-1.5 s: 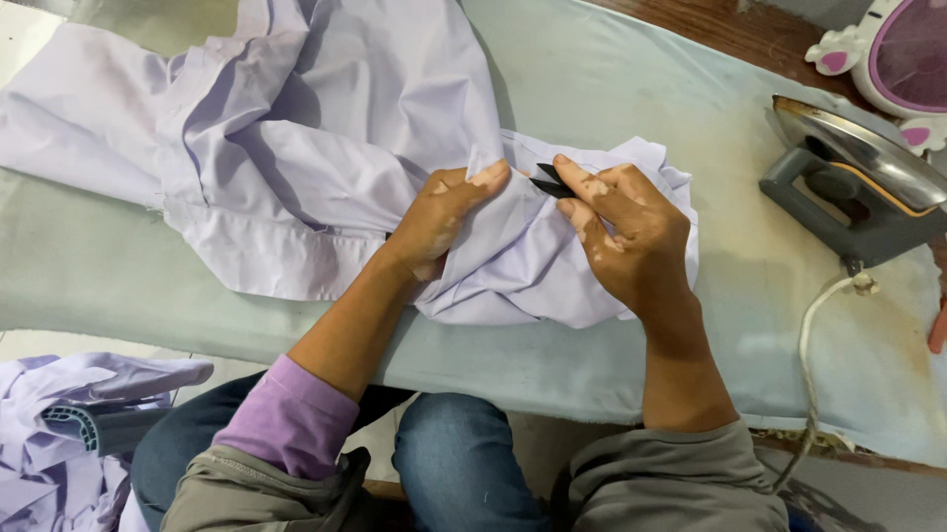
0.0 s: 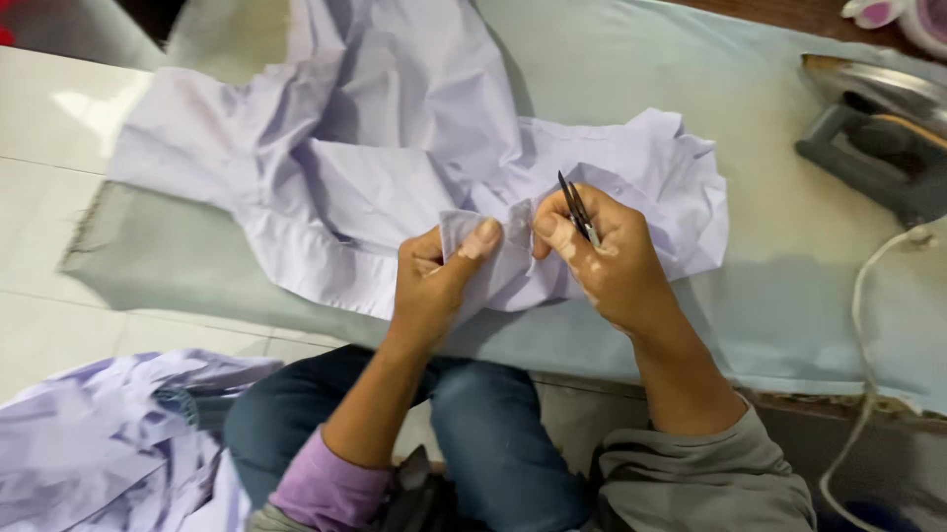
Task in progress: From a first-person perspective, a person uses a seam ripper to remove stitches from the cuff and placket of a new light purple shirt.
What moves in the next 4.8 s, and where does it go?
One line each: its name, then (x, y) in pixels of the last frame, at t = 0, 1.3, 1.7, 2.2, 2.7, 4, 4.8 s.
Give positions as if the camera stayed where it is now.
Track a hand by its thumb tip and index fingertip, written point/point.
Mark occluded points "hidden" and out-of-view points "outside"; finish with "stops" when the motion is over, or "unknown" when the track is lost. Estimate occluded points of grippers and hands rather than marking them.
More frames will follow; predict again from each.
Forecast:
light purple button-up shirt: (422, 170) (410, 178) (371, 220) (367, 231) (363, 232) (372, 234) (376, 233)
small black thread snips: (579, 211) hidden (420, 326) (475, 390) (421, 334) (440, 336) (432, 329)
left hand: (490, 236)/(483, 263) (398, 312)/(402, 293) (397, 352)/(392, 331) (392, 356)/(386, 332) (402, 364)/(393, 331) (399, 356)/(397, 335) (425, 369)/(416, 338)
right hand: (536, 225)/(536, 239) (434, 133)/(389, 74) (423, 321)/(396, 315) (451, 422)/(442, 342) (443, 348)/(415, 324) (454, 351)/(440, 328) (448, 337)/(435, 320)

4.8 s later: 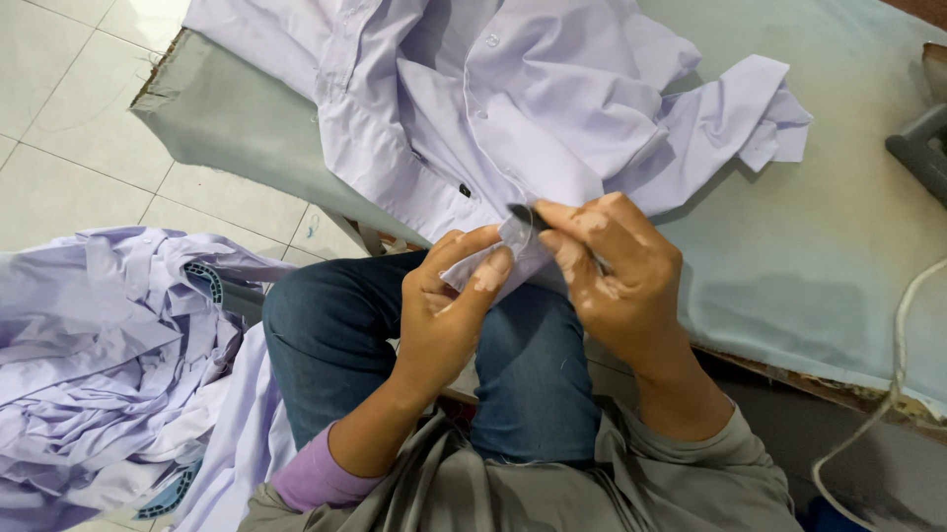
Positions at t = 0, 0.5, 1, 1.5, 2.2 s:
small black thread snips: (536, 222) (566, 263) (595, 280) (553, 404) (555, 271)
left hand: (511, 265)/(506, 234) (485, 245)/(482, 229) (485, 252)/(481, 233) (494, 267)/(491, 248) (512, 274)/(509, 249)
right hand: (548, 234)/(542, 212) (539, 260)/(536, 270) (533, 296)/(556, 269) (519, 404)/(518, 399) (540, 280)/(554, 275)

